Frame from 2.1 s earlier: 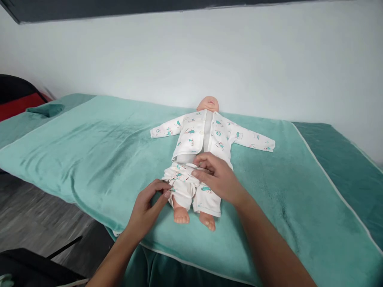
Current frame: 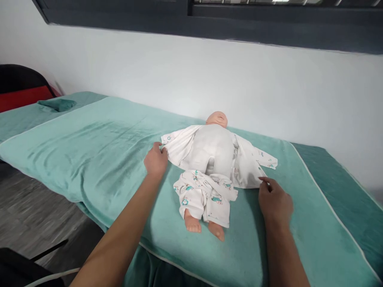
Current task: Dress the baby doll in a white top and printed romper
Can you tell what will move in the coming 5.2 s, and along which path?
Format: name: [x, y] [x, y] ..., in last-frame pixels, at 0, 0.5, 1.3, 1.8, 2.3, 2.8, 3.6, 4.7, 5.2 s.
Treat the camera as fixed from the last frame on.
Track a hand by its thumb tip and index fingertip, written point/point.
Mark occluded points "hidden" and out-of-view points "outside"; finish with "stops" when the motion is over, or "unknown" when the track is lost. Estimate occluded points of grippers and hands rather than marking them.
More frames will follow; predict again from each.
printed romper pants: [205, 196] [205, 196] [205, 196] [204, 194] [205, 195] [206, 186] [206, 178] stops
left hand: [163, 148]/[161, 145] [168, 148]/[166, 144] [180, 152]/[176, 160] [193, 168]/[186, 173] [191, 179]/[188, 180] [193, 157]/[190, 160] [198, 140]/[191, 149] [197, 141]/[200, 144] [195, 141]/[200, 144]
right hand: [263, 182]/[259, 178] [240, 182]/[236, 180] [231, 188]/[232, 184] [229, 187]/[232, 189] [231, 183]/[233, 188] [232, 167]/[234, 173] [226, 154]/[227, 157] [221, 151]/[222, 149] [225, 150]/[227, 152]

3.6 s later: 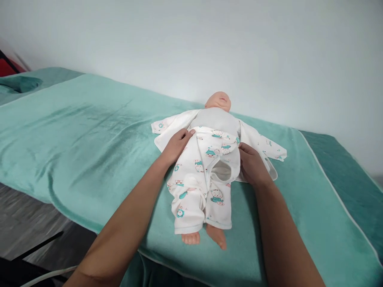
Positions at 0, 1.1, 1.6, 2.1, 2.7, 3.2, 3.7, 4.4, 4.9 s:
left hand: [195, 129]/[187, 140] [194, 130]/[197, 133] [192, 129]/[198, 134] [191, 129]/[192, 136] [194, 134]/[188, 136] [189, 121]/[185, 124] [189, 126]/[187, 134] [200, 145]/[202, 134] [202, 141]/[203, 134]
right hand: [230, 146]/[230, 149] [224, 142]/[224, 140] [228, 142]/[231, 144] [228, 144]/[231, 146] [228, 145]/[232, 143] [229, 144]/[231, 146] [224, 145]/[231, 148] [230, 145]/[236, 144] [231, 144]/[235, 145]

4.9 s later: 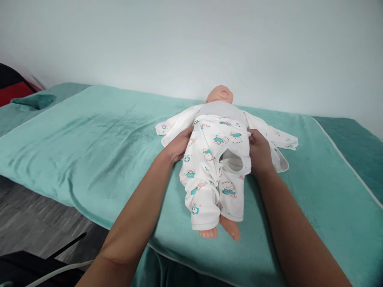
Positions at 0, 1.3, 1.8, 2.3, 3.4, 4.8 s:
printed romper pants: [215, 167] [211, 175] [213, 163] [215, 162] [216, 159] [214, 158]
left hand: [207, 136]/[208, 129] [207, 128]/[204, 126] [201, 109]/[199, 112] [201, 107]/[199, 110] [195, 132]/[194, 124] unknown
right hand: [237, 137]/[242, 137] [231, 137]/[238, 134] [228, 113]/[235, 116] [231, 110]/[234, 115] [234, 142]/[231, 135] [233, 132]/[227, 133]

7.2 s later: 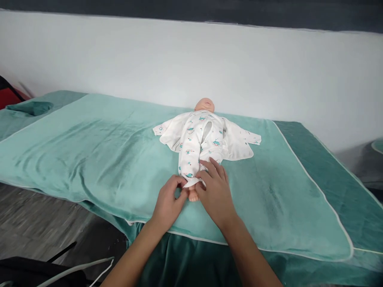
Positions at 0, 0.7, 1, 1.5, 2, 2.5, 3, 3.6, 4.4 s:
printed romper pants: [200, 149] [201, 151] [203, 152] [202, 161] [202, 159] [204, 165] stops
left hand: [186, 187]/[188, 187] [192, 195]/[201, 184] [204, 188]/[208, 187] [186, 196]/[190, 188] [187, 199]/[189, 200] [175, 170]/[180, 165] [180, 156]/[182, 160] [170, 135]/[165, 134] [195, 122]/[196, 125]
right hand: [201, 182]/[196, 181] [216, 195]/[213, 189] [220, 191]/[219, 193] [224, 208]/[223, 208] [194, 198]/[192, 198] [225, 168]/[220, 165] [226, 160]/[220, 163] [243, 143]/[247, 149] [220, 143]/[223, 152]

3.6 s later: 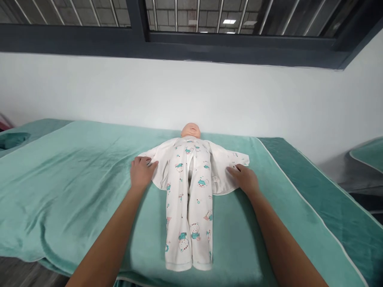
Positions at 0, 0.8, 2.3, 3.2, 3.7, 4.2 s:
left hand: [156, 161]/[151, 160] [176, 152]/[179, 154] [194, 133]/[193, 135] [192, 137]/[193, 135] [193, 137]/[193, 136] [187, 140]/[192, 136]
right hand: [230, 165]/[235, 171] [204, 173]/[208, 181] [196, 133]/[195, 135] [191, 140]/[193, 137] [194, 139]/[194, 139] [190, 149]/[197, 149]

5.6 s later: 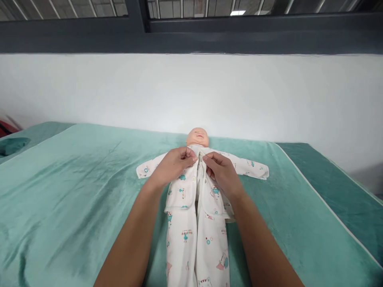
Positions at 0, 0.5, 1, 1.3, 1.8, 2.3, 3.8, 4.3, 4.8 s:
left hand: [198, 157]/[195, 162] [201, 157]/[199, 161] [201, 160]/[199, 163] [200, 164]/[199, 163] [196, 168]/[198, 162] [196, 185]/[193, 186] [198, 177]/[196, 181] [201, 181]/[196, 182] [195, 185]/[196, 179]
right hand: [203, 156]/[207, 166] [203, 156]/[204, 165] [202, 162]/[204, 162] [200, 166]/[203, 162] [200, 169]/[201, 162] [197, 190]/[206, 190] [198, 174]/[204, 191] [200, 177]/[203, 181] [199, 180]/[200, 177]

